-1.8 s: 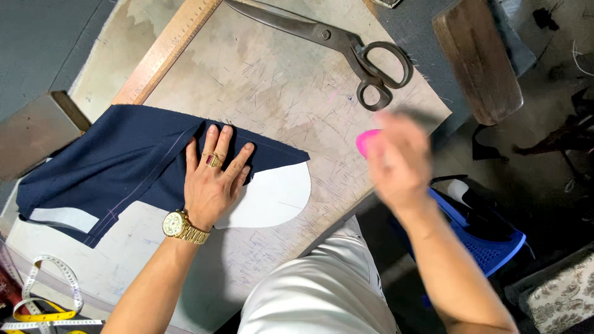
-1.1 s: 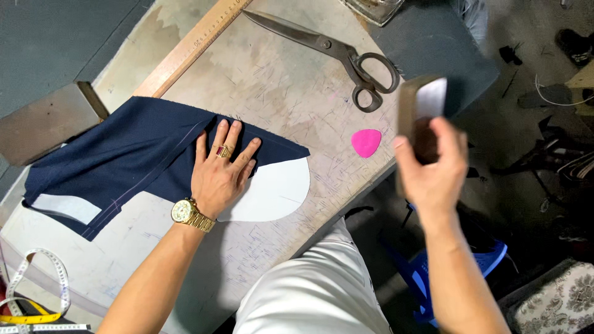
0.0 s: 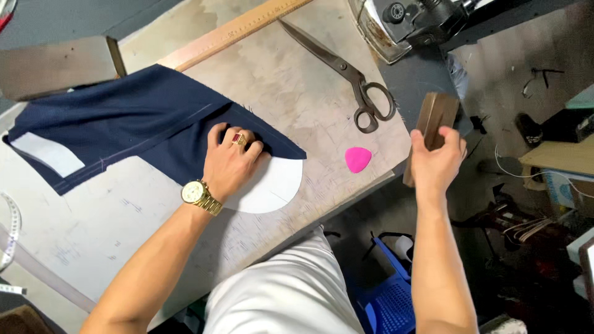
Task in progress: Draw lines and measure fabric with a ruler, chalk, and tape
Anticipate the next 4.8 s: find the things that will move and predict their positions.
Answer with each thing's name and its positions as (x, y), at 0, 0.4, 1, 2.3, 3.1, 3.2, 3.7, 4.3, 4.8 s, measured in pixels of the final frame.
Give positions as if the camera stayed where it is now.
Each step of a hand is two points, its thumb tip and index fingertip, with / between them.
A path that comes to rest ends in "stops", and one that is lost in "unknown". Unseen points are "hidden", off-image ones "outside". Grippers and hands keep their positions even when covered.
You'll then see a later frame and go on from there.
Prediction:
pink tailor's chalk: (358, 159) (358, 159) (353, 160) (336, 134) (298, 140) (296, 142) (297, 150) (344, 160) (336, 167)
brown wooden block: (432, 130) (433, 100) (439, 105) stops
navy fabric piece with white interfacing: (158, 125) (153, 141) (210, 179) stops
clear curved ruler: (37, 269) (37, 269) outside (235, 142) (252, 143) (252, 142) (256, 140) (219, 157) (75, 227)
left hand: (266, 151)/(259, 148) (176, 185)/(181, 187) (108, 312)/(81, 324) (297, 175)/(281, 174) (314, 172)/(286, 156) (314, 171)/(287, 155) (312, 172)/(286, 155) (291, 242)/(274, 254) (129, 303)/(109, 311)
right hand: (415, 135)/(439, 133) (415, 117)/(439, 109) (347, 176)/(359, 157) (337, 137)/(332, 129) (299, 144)/(296, 129) (298, 145)/(293, 129) (300, 154)/(293, 142) (349, 164)/(348, 147) (310, 168)/(312, 146)

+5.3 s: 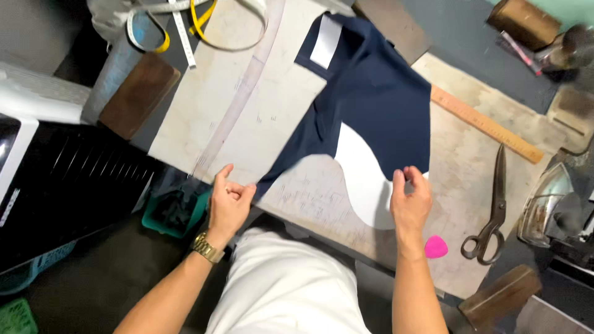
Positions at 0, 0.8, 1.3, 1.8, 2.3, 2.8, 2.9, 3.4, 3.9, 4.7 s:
pink tailor's chalk: (435, 247) (435, 247) (435, 247) (435, 247) (437, 245) (421, 223) (401, 175) hidden hidden hidden
navy fabric piece with white interfacing: (362, 116) (358, 116) (352, 111) (352, 116) stops
yellow and white measuring tape: (190, 20) (190, 20) (190, 20) (190, 20) (190, 20) (190, 20) (190, 20) (190, 20) (190, 20) (208, 28)
left hand: (250, 187)/(230, 166) (288, 125)/(296, 118) (298, 101)/(304, 83) (295, 138)/(304, 115) (254, 136)/(256, 116) (221, 122)/(225, 106) (218, 121)/(222, 103) (206, 105)/(209, 90) (200, 102)/(204, 89) (262, 102)/(267, 100)
right hand: (398, 173)/(407, 168) (381, 141)/(396, 132) (384, 124)/(401, 114) (396, 139)/(408, 130) (429, 244)/(444, 240) (421, 215)/(427, 218) (401, 170)/(408, 170) outside outside (285, 79)/(298, 76)

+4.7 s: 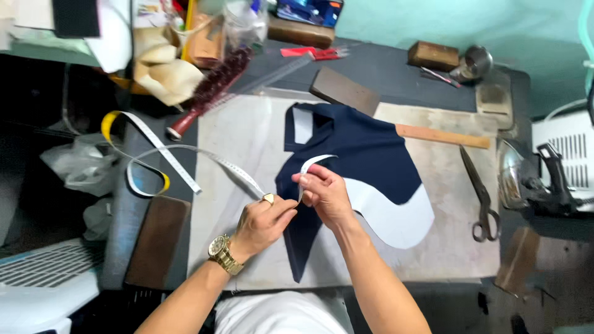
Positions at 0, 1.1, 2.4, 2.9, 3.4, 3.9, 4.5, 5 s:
yellow and white measuring tape: (209, 158) (308, 244) (352, 241) (361, 241) (361, 239) (362, 240) (352, 243) (351, 245)
left hand: (293, 208)/(296, 204) (420, 277)/(413, 257) (443, 237)/(439, 236) (439, 231)/(436, 234) (437, 231)/(436, 234) (438, 231)/(436, 235) (425, 246)/(425, 245) (422, 245)/(421, 247)
right hand: (300, 179)/(306, 170) (412, 259)/(408, 258) (437, 231)/(437, 229) (439, 225)/(442, 227) (439, 226)/(441, 227) (439, 229)/(441, 230) (438, 230)/(439, 230) (439, 234)/(438, 234)

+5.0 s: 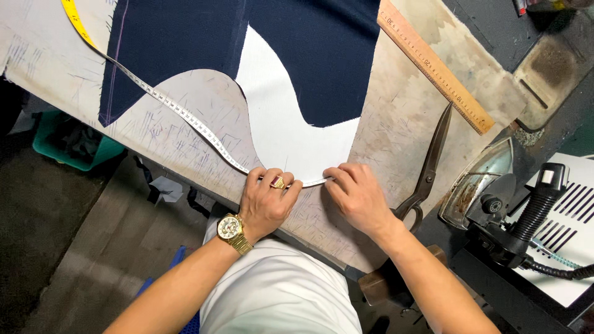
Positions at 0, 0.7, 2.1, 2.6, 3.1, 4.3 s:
yellow and white measuring tape: (156, 95) (156, 91) (90, 34) (90, 25) (109, 42) (123, 49)
left hand: (296, 184)/(296, 186) (273, 177)/(275, 178) (210, 70)/(218, 47) (227, 49)/(242, 19) (256, 181)/(258, 169) (265, 160)/(262, 156)
right hand: (327, 184)/(329, 185) (306, 187)/(310, 189) (285, 182)/(286, 183) (291, 181)/(289, 184) (281, 183)/(285, 188) (278, 177)/(279, 178)

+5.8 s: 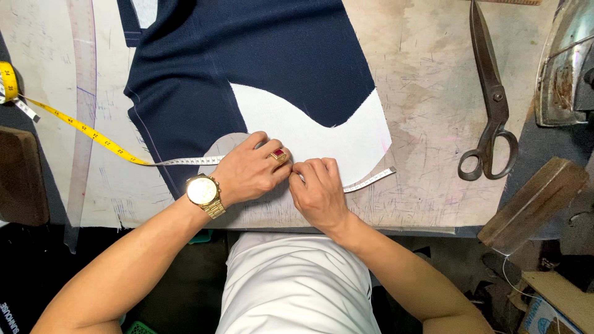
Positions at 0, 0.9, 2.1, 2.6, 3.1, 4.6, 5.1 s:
yellow and white measuring tape: (139, 161) (130, 143) (122, 137) (120, 136) (115, 132) (93, 143) (85, 140)
left hand: (289, 168)/(282, 167) (271, 148)/(265, 147) (235, 142)/(238, 142) (233, 131)/(232, 134) (231, 126)/(232, 131) (178, 129)/(186, 136) (162, 127)/(181, 136)
right hand: (292, 172)/(296, 181) (292, 170)/(294, 180) (269, 151)/(272, 158) (269, 149)/(272, 155) (267, 151)/(271, 155) (240, 135)/(240, 139) (231, 132)/(229, 134)

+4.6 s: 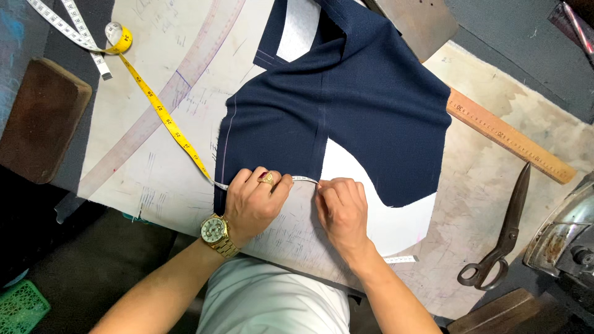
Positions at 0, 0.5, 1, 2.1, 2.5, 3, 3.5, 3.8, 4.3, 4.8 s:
yellow and white measuring tape: (186, 145) (183, 143) (184, 150) (189, 165) (103, 199) (125, 220) (122, 218) (122, 218) (124, 220) (124, 223)
left hand: (286, 173)/(286, 180) (279, 171)/(283, 179) (244, 202)/(246, 200) (249, 208)/(240, 188) (209, 215)/(175, 196) (252, 195)/(252, 194) (247, 192)/(249, 195) (248, 192)/(249, 195) (242, 192)/(250, 195) (239, 194)/(250, 194)
right hand: (320, 188)/(321, 194) (318, 186)/(320, 190) (302, 180)/(304, 187) (306, 181)/(303, 188) (306, 182)/(307, 190) (304, 181)/(300, 188) (304, 180)/(299, 188) (304, 181)/(300, 189) (304, 181)/(300, 189) (268, 189)/(273, 192)

